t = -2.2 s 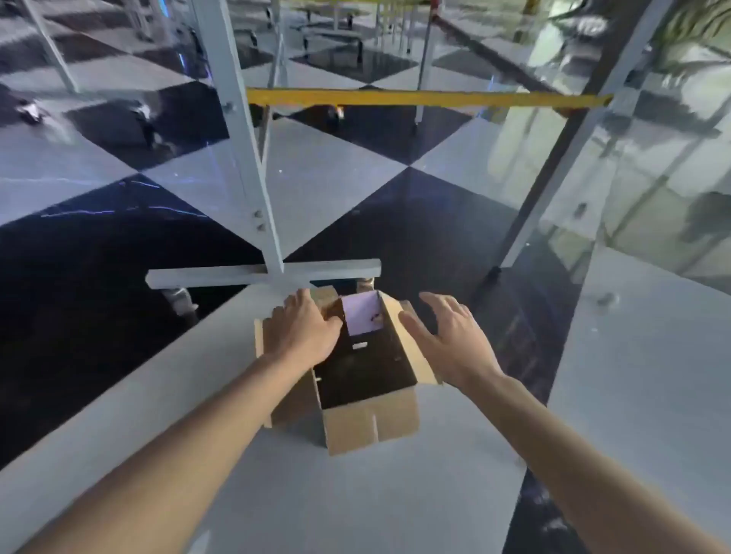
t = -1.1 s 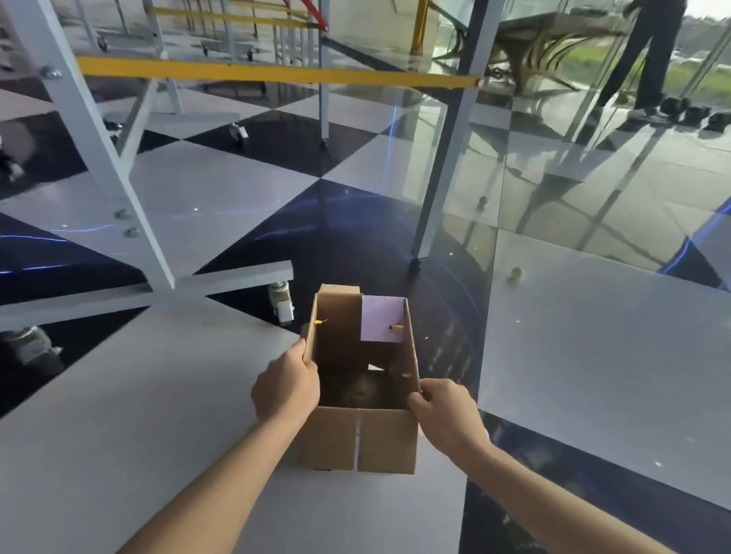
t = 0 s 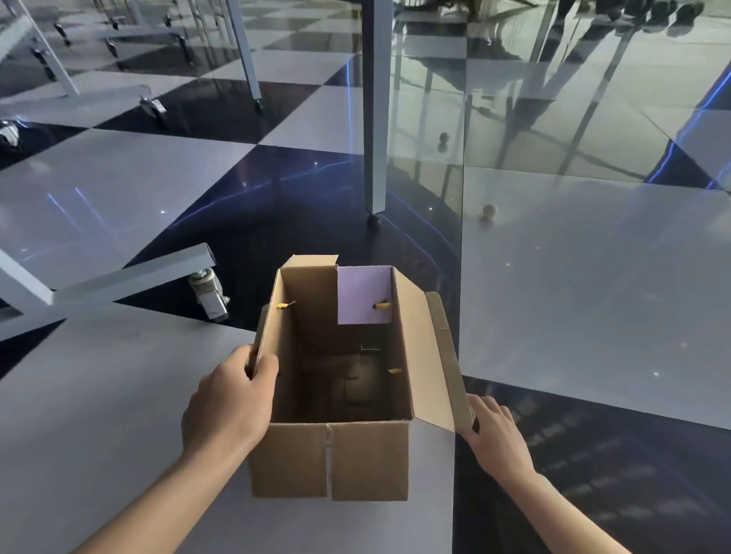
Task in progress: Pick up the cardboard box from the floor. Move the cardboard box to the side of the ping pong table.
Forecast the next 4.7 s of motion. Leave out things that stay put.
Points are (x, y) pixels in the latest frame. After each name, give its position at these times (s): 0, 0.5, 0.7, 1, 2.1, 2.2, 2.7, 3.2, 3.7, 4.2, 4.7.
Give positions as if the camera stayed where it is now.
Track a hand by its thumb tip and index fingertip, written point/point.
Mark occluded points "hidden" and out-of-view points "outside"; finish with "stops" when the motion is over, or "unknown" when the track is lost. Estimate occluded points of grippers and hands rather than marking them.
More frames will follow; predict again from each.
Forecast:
open cardboard box: (340, 377) (344, 369) (342, 373) (339, 373) (679, 128) outside hidden hidden hidden outside outside
white ping pong ball: (477, 366) (492, 304) (398, 319) (361, 379) hidden hidden hidden hidden hidden hidden hidden
left hand: (263, 351)/(265, 370) (268, 349)/(270, 363) (270, 349)/(275, 372) (270, 356)/(270, 350) (533, 75)/(552, 131) outside unknown
right hand: (455, 420)/(460, 391) (475, 308)/(496, 293) (382, 335)/(404, 306) (365, 350)/(390, 302) outside outside unknown

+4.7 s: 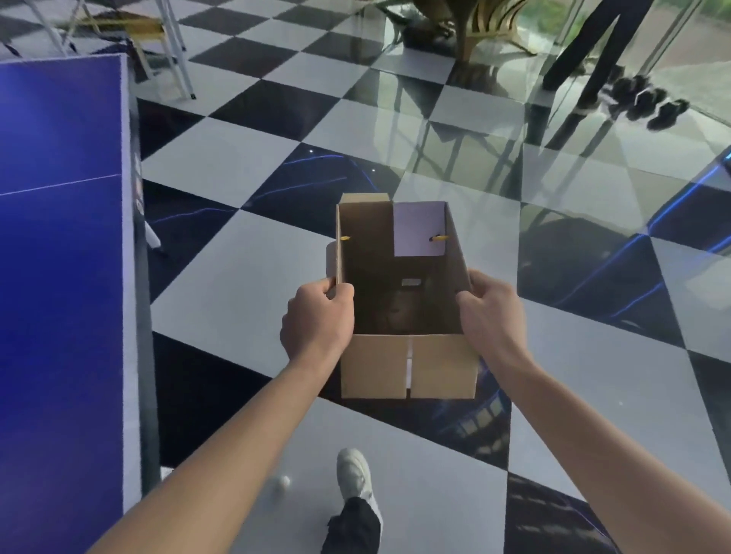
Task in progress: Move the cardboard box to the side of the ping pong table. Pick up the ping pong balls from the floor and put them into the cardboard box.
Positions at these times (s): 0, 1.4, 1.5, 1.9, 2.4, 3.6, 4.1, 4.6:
open cardboard box: (403, 297) (235, 298) (239, 312) (247, 336) (253, 342) stops
white ping pong ball: hidden (234, 298) (239, 314) (246, 343) (249, 350) hidden hidden hidden
white ping pong ball: (282, 484) (282, 484) (282, 484) (282, 484) (282, 484) (306, 350) (273, 331) (262, 341)
left hand: (341, 282)/(350, 300) (216, 314)/(225, 319) (221, 327)/(231, 333) (230, 351)/(240, 354) (239, 356)/(246, 356) (260, 358)/(252, 352) (263, 390)/(249, 389) (282, 468)/(265, 484)
right hand: (465, 292)/(447, 272) (250, 272)/(241, 277) (253, 287)/(249, 293) (261, 315)/(259, 320) (266, 323)/(259, 326) (303, 353)/(297, 351) (269, 336)/(265, 332) (257, 347)/(253, 340)

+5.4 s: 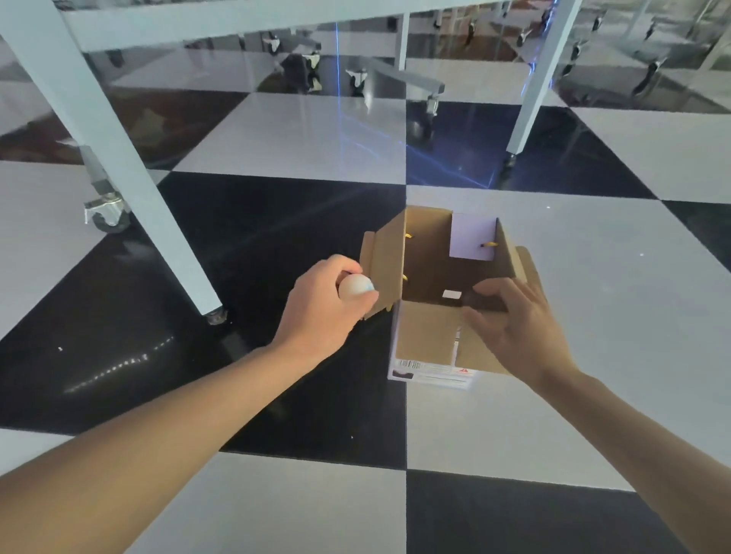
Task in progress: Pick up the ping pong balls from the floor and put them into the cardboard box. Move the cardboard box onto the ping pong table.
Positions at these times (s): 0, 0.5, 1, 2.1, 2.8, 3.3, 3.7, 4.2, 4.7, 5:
open cardboard box: (448, 295) (448, 295) (445, 296) (456, 298) (638, 150) hidden hidden hidden hidden hidden
white ping pong ball: (355, 288) (436, 275) hidden hidden hidden hidden hidden hidden hidden hidden
left hand: (375, 291)/(364, 274) (456, 277)/(437, 256) (413, 288)/(388, 249) (408, 290)/(407, 268) (566, 94)/(559, 79) unknown
right hand: (465, 309)/(474, 292) (480, 322)/(478, 311) (474, 314)/(483, 300) (521, 320)/(502, 313) outside unknown

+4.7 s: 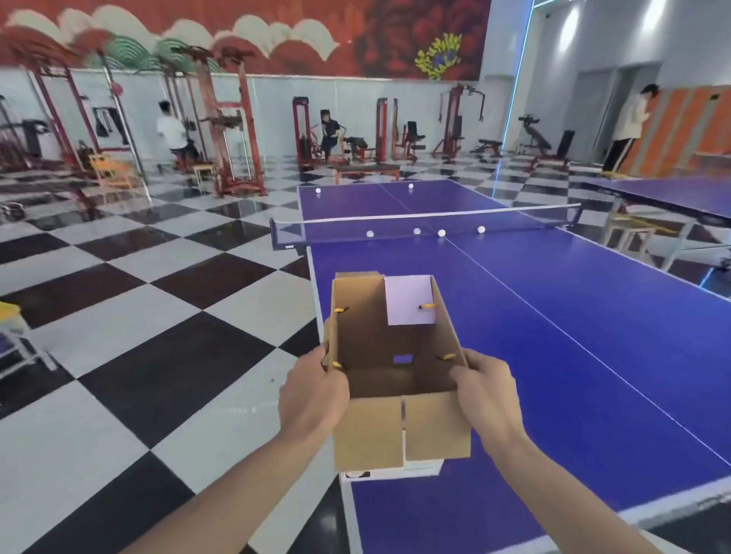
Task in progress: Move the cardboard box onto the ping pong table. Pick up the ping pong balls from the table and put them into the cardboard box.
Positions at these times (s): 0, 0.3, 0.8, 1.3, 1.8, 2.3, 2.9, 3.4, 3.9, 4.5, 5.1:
open cardboard box: (395, 372) (307, 342) (291, 285) (301, 237) (318, 223) (354, 227) (371, 231) (368, 228) (372, 233) stops
white ping pong ball: (407, 297) (407, 297) (407, 297) (407, 297) (407, 297) (407, 297) (407, 297) (408, 299) (409, 300) (420, 240) (369, 231)
left hand: (329, 373)/(347, 359) (244, 350)/(254, 347) (247, 288)/(254, 287) (269, 234)/(276, 233) (306, 215)/(308, 210) (344, 219)/(347, 216) (362, 222)/(365, 219) (364, 222)/(369, 212) (365, 227)/(371, 219) (364, 226)/(371, 214) (359, 225)/(365, 216)
right hand: (457, 369)/(433, 369) (360, 332)/(343, 335) (328, 275)/(319, 280) (327, 234)/(321, 236) (333, 225)/(331, 221) (365, 230)/(364, 227) (384, 234)/(388, 236) (384, 226)/(380, 234) (406, 294)/(417, 291) (415, 231)/(423, 232) (372, 210)/(382, 212)

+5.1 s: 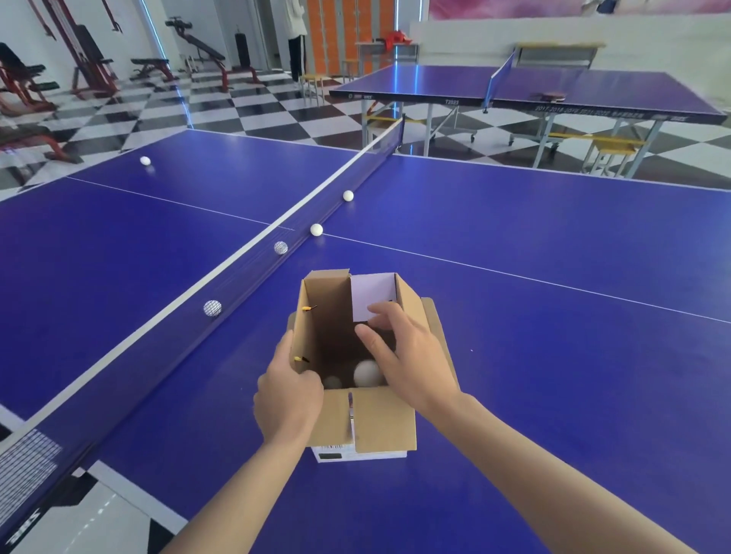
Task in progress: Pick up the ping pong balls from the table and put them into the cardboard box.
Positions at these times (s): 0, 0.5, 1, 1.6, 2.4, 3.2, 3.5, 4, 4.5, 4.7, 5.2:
open cardboard box: (358, 363) (398, 381) (531, 411) (540, 409) (541, 410) (517, 405) (470, 379) (441, 355) (457, 350) stops
white ping pong ball: (368, 375) (399, 382) hidden hidden hidden hidden hidden hidden hidden hidden hidden
left hand: (301, 366)/(288, 328) (343, 366)/(342, 352) (494, 390)/(482, 367) (523, 391)/(509, 370) (524, 391)/(509, 371) (486, 385)/(480, 371) (431, 358)/(424, 344) (387, 326)/(385, 321) (372, 297)/(376, 300) (327, 294)/(322, 287) (241, 316)/(229, 302)
right hand: (360, 325)/(366, 306) (490, 351)/(486, 335) outside outside outside (593, 413)/(586, 404) (544, 393)/(532, 392) (468, 347)/(469, 315) (435, 330)/(448, 299) (396, 317)/(407, 283) (273, 281)/(282, 252)

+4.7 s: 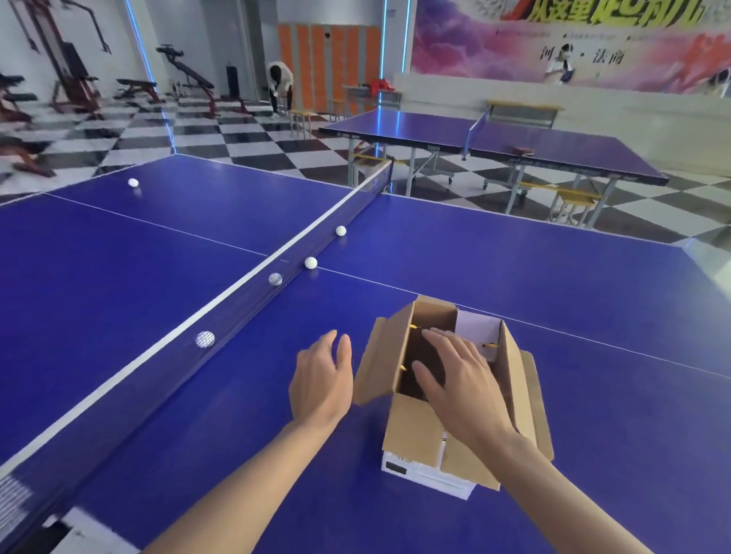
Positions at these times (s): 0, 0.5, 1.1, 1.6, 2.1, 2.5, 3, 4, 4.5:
white ping pong ball: (311, 263) (311, 263) (311, 263) (311, 263) (314, 259) (316, 257) (318, 256) (330, 227) (370, 203)
white ping pong ball: (340, 231) (340, 231) (340, 231) (340, 231) (340, 231) (340, 231) (337, 229) (353, 209) (403, 171)
left hand: (343, 334)/(334, 326) (248, 352)/(234, 336) (260, 307)/(259, 289) (308, 275)/(312, 256) (321, 266)/(324, 255) (319, 253)/(319, 257) (320, 254)/(317, 258) (334, 225)/(334, 227) (381, 199)/(377, 201)
right hand: (412, 359)/(421, 326) (291, 319)/(298, 291) (307, 296)/(322, 282) (330, 255)/(345, 247) (343, 245)/(354, 240) (343, 238)/(353, 231) (335, 231)/(338, 220) (349, 209)/(352, 203) (399, 172)/(405, 167)

